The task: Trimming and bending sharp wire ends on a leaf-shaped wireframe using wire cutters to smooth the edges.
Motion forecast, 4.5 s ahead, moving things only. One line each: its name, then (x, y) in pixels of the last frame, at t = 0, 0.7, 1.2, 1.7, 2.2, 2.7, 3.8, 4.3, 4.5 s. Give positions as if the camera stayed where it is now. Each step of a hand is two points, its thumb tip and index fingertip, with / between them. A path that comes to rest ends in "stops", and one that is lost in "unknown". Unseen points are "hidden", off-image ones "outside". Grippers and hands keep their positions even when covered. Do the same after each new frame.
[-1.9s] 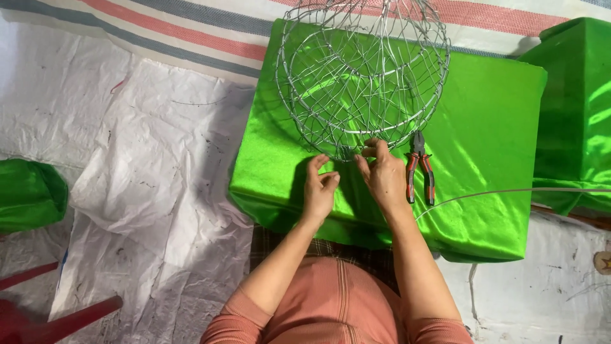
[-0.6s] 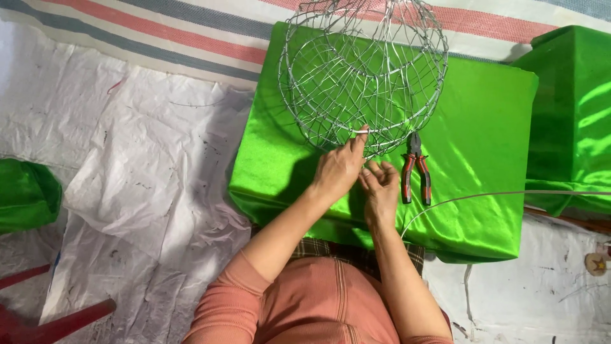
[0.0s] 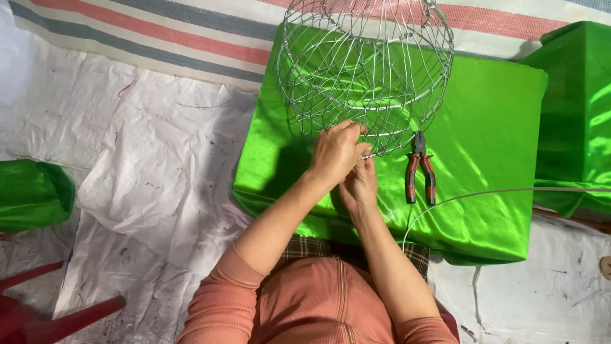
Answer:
left hand: (368, 151)/(366, 134) (368, 151)/(362, 141) (351, 161)/(361, 141) (359, 152)/(335, 122) (350, 143)/(337, 123) (342, 124)/(335, 126) (321, 118)/(307, 100) (317, 110)/(307, 100) (318, 112)/(307, 101)
right hand: (358, 154)/(361, 149) (355, 152)/(356, 152) (352, 180)/(363, 165) (374, 165)/(377, 157) (379, 159)/(379, 153) (403, 116)/(409, 110) (421, 131)/(436, 119) (417, 115)/(421, 103) (411, 107)/(416, 101)

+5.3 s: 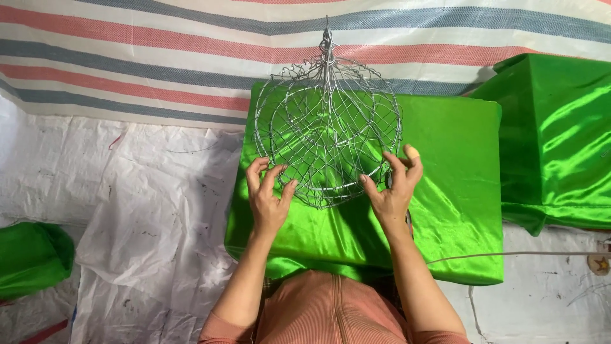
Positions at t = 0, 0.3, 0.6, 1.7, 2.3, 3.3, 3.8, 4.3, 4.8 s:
silver woven wire frame: (328, 129) (328, 129) (328, 129) (324, 118) (323, 113) stops
left hand: (294, 179)/(282, 169) (292, 178)/(281, 170) (292, 178)/(280, 164) (306, 194)/(313, 196) (302, 186)/(309, 189) (301, 182)/(309, 189) (302, 183)/(310, 191) (304, 186)/(311, 192) (308, 187)/(315, 195)
right hand: (360, 172)/(385, 153) (366, 171)/(380, 162) (368, 173)/(385, 153) (358, 196)/(375, 180) (375, 184)/(388, 170) (373, 188)/(393, 170) (378, 183)/(386, 176) (373, 188)/(384, 178) (373, 187)/(374, 186)

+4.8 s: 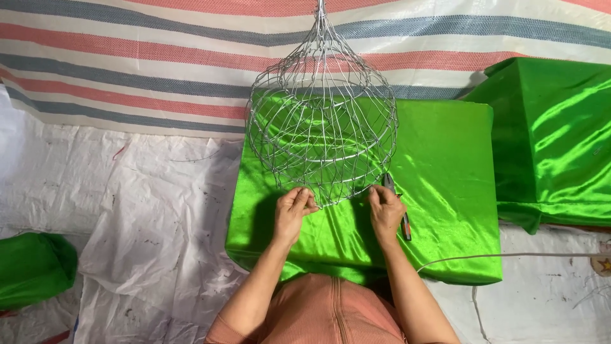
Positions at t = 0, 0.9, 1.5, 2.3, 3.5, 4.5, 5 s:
silver woven wire frame: (323, 117) (323, 124) (322, 139) stops
left hand: (306, 188)/(313, 196) (308, 195)/(316, 199) (310, 212)/(313, 210) (322, 205)/(316, 190) stops
right hand: (371, 189)/(371, 188) (367, 194)/(362, 194) (365, 202)/(366, 200) (346, 194)/(352, 190) (375, 167)/(374, 162) (357, 176)/(364, 161) (345, 209)/(365, 190)

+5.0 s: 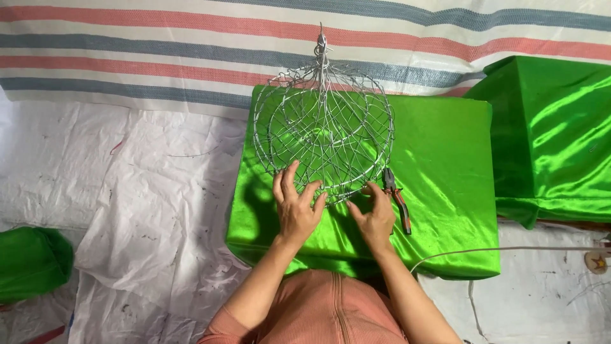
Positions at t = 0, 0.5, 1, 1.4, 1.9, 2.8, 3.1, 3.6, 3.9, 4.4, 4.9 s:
silver woven wire frame: (324, 130) (325, 129) (324, 122) (324, 128) (328, 124) (327, 114) (326, 113) (327, 114) (326, 115) (331, 114) (330, 120)
left hand: (324, 192)/(318, 185) (322, 194)/(317, 188) (319, 176)/(315, 171) (309, 189)/(308, 176) (316, 200)/(317, 196) (321, 195)/(319, 184) (322, 196)/(320, 185) (322, 198)/(320, 188) (323, 198)/(322, 187) (323, 197)/(323, 187) (321, 209)/(323, 200)
right hand: (346, 202)/(367, 183) (349, 197)/(359, 188) (344, 212)/(350, 209) (335, 206)/(346, 205) (338, 204)/(343, 204) (343, 199)/(346, 199) (343, 199)/(340, 198) (353, 193)/(339, 191) (349, 193)/(339, 188) (356, 198)/(345, 193) (349, 208)/(344, 201)

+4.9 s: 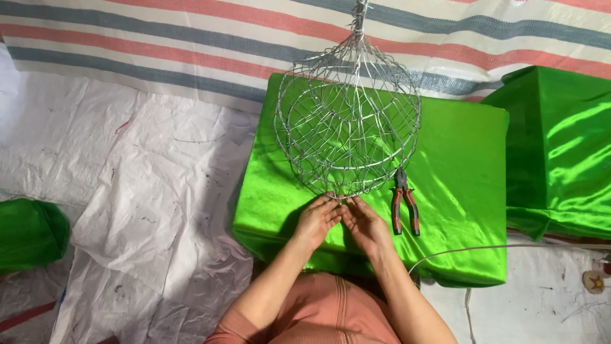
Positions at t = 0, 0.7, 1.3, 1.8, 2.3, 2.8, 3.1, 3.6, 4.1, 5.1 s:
silver woven wire frame: (348, 114) (353, 113) (361, 112) (361, 111) (357, 115) (354, 115) stops
left hand: (331, 203)/(334, 195) (327, 198)/(330, 192) (339, 191)/(336, 194) (339, 195)/(335, 183) (343, 198)/(336, 193) (341, 200)/(331, 198) (314, 190)/(303, 173) (328, 198)/(303, 181) (319, 199)/(309, 190) (337, 188)/(332, 179)
right hand: (360, 204)/(355, 197) (355, 204)/(351, 198) (368, 202)/(364, 197) (369, 201)/(364, 198) (373, 202)/(368, 201) stops

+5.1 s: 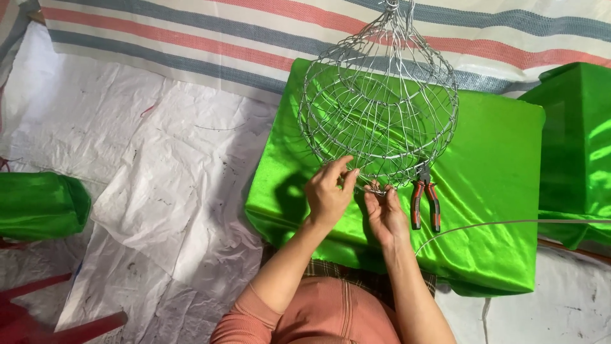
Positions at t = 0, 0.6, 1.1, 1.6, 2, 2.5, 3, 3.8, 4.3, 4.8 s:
left hand: (355, 171)/(351, 160) (358, 179)/(356, 174) (357, 181)/(357, 163) (355, 182)/(349, 164) (360, 188)/(351, 179) (356, 190)/(349, 180) (359, 191)/(358, 176) (358, 189)/(356, 179) (360, 192)/(354, 181) (356, 188)/(355, 182)
right hand: (392, 190)/(387, 187) (391, 190)/(386, 186) (391, 189)/(385, 186) (392, 191)/(387, 186) (393, 194)/(390, 187) (387, 201)/(385, 196) (376, 218)/(377, 208) (365, 203)/(375, 191) (370, 200)/(373, 194) (372, 206)/(378, 201)

